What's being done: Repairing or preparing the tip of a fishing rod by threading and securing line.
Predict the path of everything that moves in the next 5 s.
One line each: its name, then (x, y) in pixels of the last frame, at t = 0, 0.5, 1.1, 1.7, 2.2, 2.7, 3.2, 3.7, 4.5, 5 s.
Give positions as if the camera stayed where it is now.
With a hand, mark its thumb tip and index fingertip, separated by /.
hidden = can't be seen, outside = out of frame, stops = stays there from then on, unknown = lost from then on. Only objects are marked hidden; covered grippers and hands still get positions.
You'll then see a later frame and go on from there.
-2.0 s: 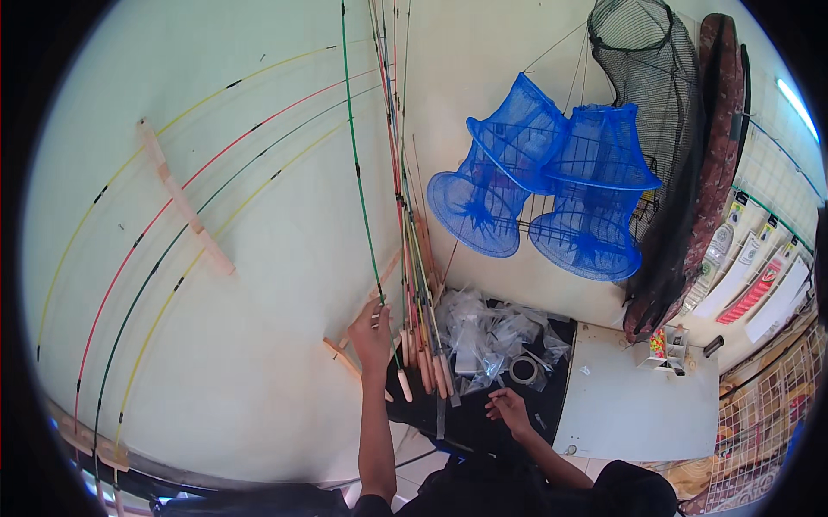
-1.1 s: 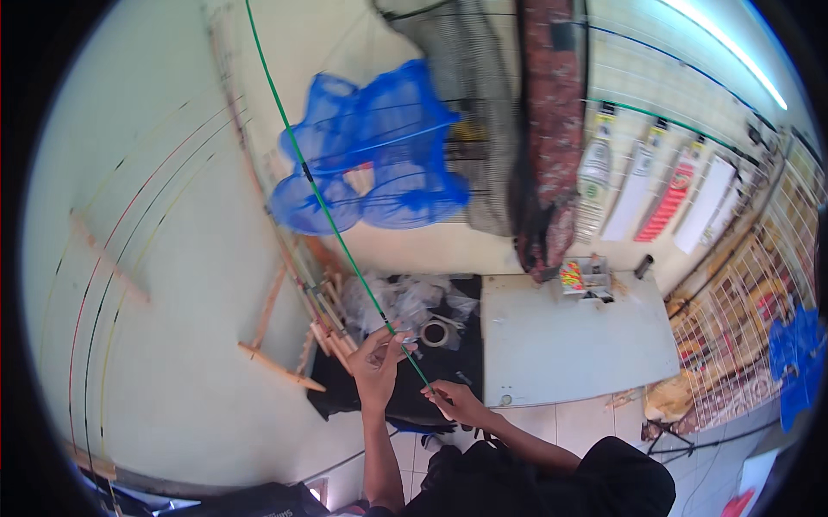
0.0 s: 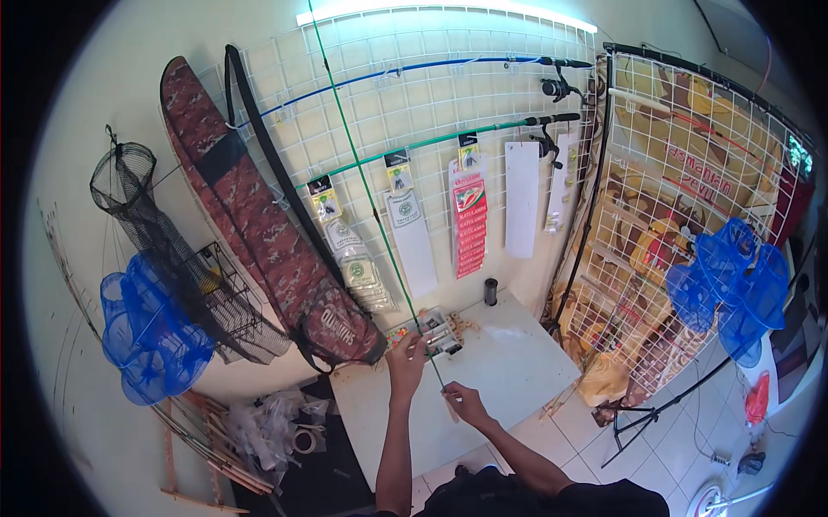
green fishing rod with wooden handle: (376, 213) (344, 223) (361, 218) stops
small wooden spool of fishing line: hidden hidden hidden hidden (481, 331) (483, 337) (449, 360) (438, 369) (443, 369) (446, 373)
left hand: (425, 338)/(426, 330) (406, 328)/(405, 323) (410, 333)/(401, 325) (423, 362)/(409, 347) (414, 386)/(408, 379) (399, 392)/(393, 387) (456, 368)/(442, 351) (447, 375)/(434, 357) (452, 376)/(442, 362) (453, 382)/(446, 367)
right hand: (444, 396)/(444, 392) (435, 378)/(431, 375) (428, 385)/(426, 383) (466, 385)/(459, 367) (482, 345)/(477, 334) (487, 346)/(480, 335) (457, 369)/(453, 351) (456, 363)/(455, 349) (456, 369)/(455, 359) (457, 375)/(452, 363)

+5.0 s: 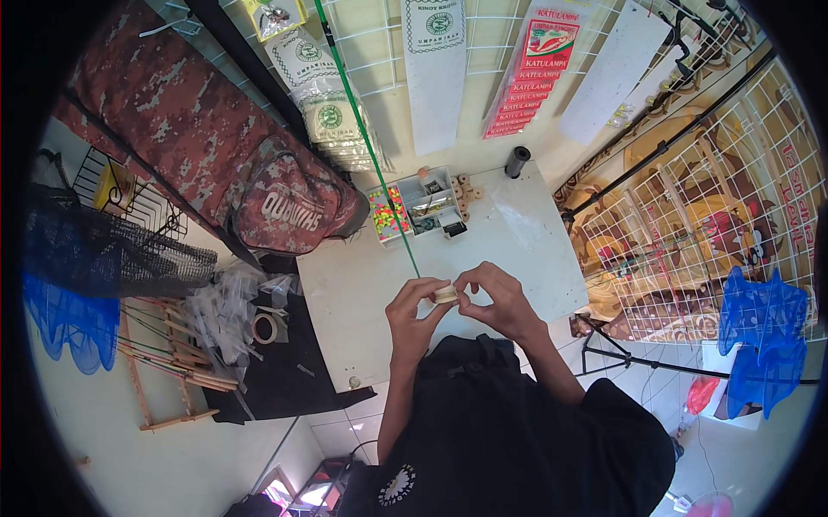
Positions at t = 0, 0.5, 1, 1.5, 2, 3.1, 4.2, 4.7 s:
small wooden spool of fishing line: (445, 295) (448, 302) (451, 300) (447, 309) (436, 302) (417, 298) (423, 315) (390, 307)
thin dark rubber band: hidden hidden hidden hidden (460, 309) (475, 263) (473, 255) (473, 255)
left hand: (451, 303)/(446, 283) (456, 313)/(449, 287) (451, 308)/(449, 290) (446, 310)/(451, 297) (426, 298)/(437, 292) (424, 315)/(403, 280) (422, 321)/(417, 299) (392, 315)/(384, 299)
right hand: (461, 300)/(458, 286) (458, 305)/(462, 293) (462, 286)/(463, 285) (461, 301)/(462, 297) (458, 311)/(455, 315) (475, 265)/(470, 259) (439, 294)/(441, 291) (525, 232)/(525, 239)

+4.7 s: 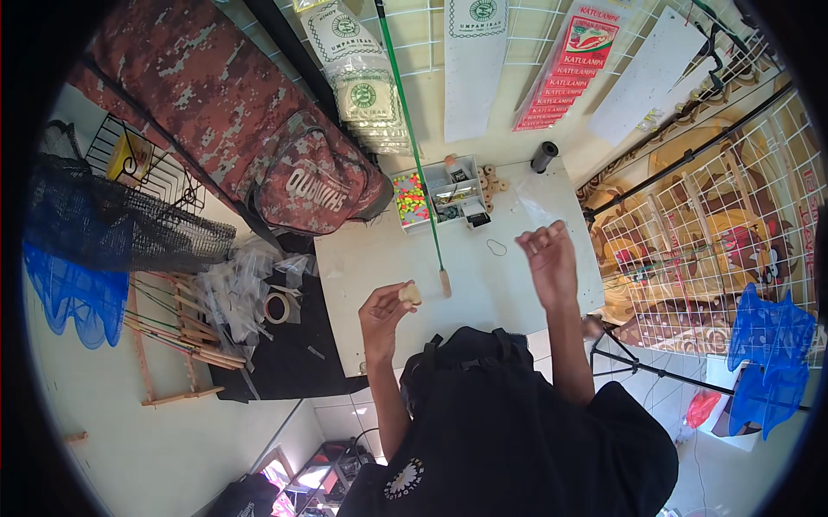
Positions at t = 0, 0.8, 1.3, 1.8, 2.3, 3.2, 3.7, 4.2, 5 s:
small wooden spool of fishing line: (409, 295) (356, 335) (411, 320) stops
left hand: (411, 302)/(403, 286) (361, 332)/(352, 324) (404, 310)/(388, 294) (463, 295)/(455, 268) (456, 293)/(451, 279) (443, 281)/(436, 279) (430, 218)/(411, 196) (428, 218)/(417, 202) (426, 219)/(417, 202)
right hand: (552, 229)/(551, 235) (672, 212)/(668, 218) (494, 250)/(490, 246) (466, 278)/(462, 275) (469, 280)/(462, 279) (457, 284)/(456, 276) (447, 205)/(446, 210) (436, 212)/(443, 210) (430, 205)/(432, 208)

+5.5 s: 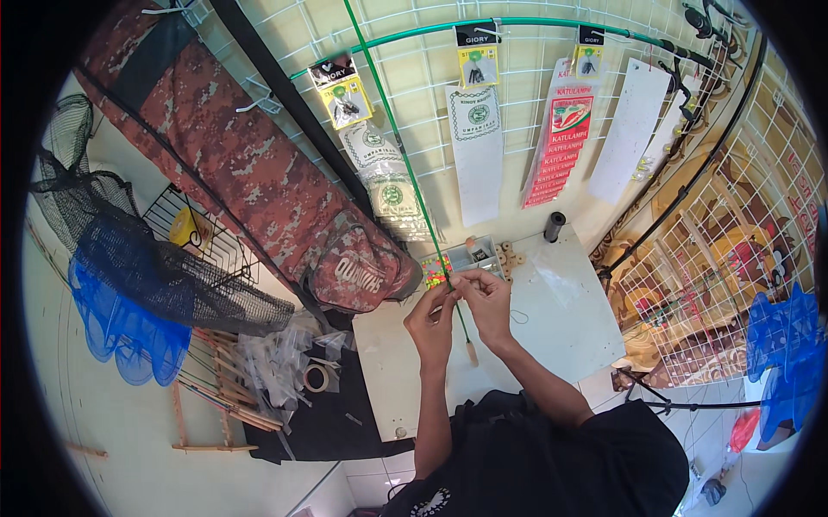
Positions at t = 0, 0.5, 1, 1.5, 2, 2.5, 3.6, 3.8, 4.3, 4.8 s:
left hand: (453, 296)/(446, 282) (452, 296)/(443, 282) (452, 285)/(434, 262) (453, 303)/(458, 291) (462, 317)/(461, 304) (460, 319)/(453, 302) (459, 309)/(451, 294) (452, 291)/(438, 275) (451, 294)/(445, 282) (451, 297)/(444, 285)
right hand: (453, 279)/(450, 277) (473, 277)/(462, 265) (478, 293)/(495, 283) (476, 314)/(496, 305) (478, 315)/(495, 305) (475, 314)/(471, 315) (471, 298)/(472, 289) (470, 289)/(473, 281) (463, 295)/(466, 290) (457, 295)/(463, 291)

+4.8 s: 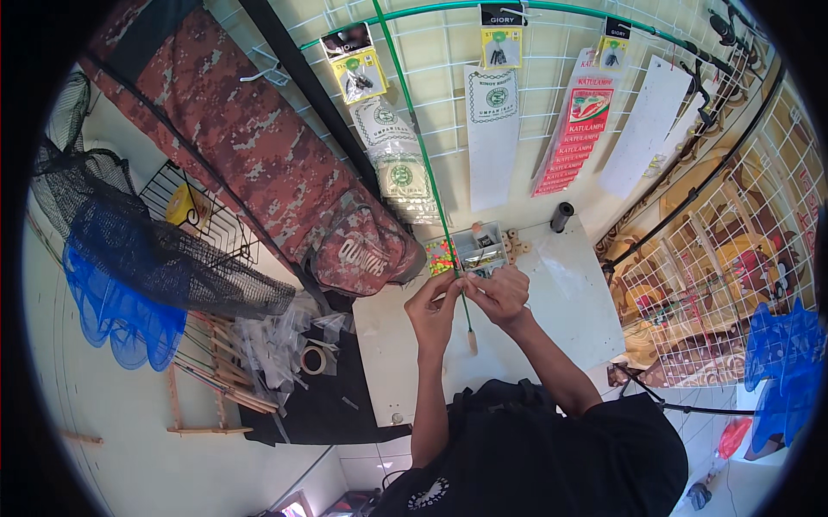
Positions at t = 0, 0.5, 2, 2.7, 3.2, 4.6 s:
right hand: (464, 282)/(471, 279) (463, 281)/(470, 277) (464, 278)/(466, 275) (463, 270)/(471, 250) (461, 273)/(462, 252) (484, 265)/(490, 259)

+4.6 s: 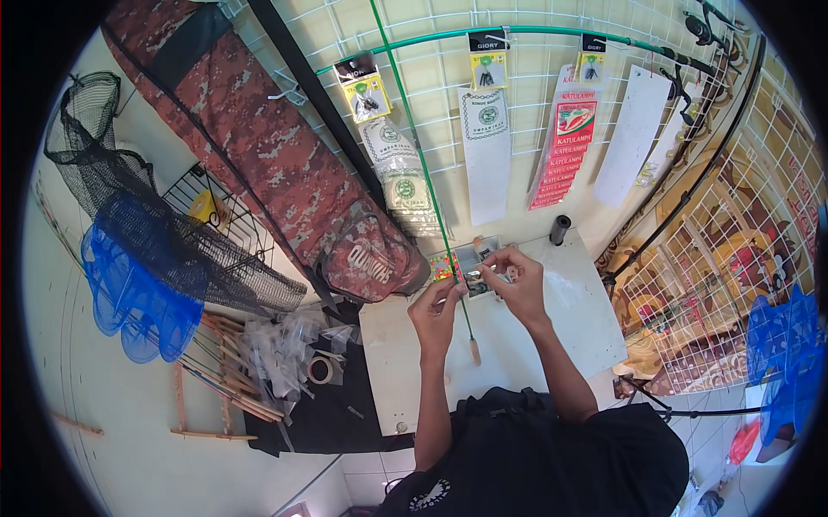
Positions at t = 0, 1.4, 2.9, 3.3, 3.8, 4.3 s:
green fishing rod with wooden handle: (417, 138) (480, 171) (542, 222) (517, 233) (517, 242) (518, 242)
left hand: (458, 288)/(455, 277) (440, 321)/(440, 313) (443, 308)/(446, 294) (438, 318)/(443, 309) stops
right hand: (482, 270)/(487, 265) (469, 321)/(466, 313) (536, 256)/(534, 260) (544, 248)/(539, 241) (529, 254)/(528, 246) (517, 258)/(515, 254)

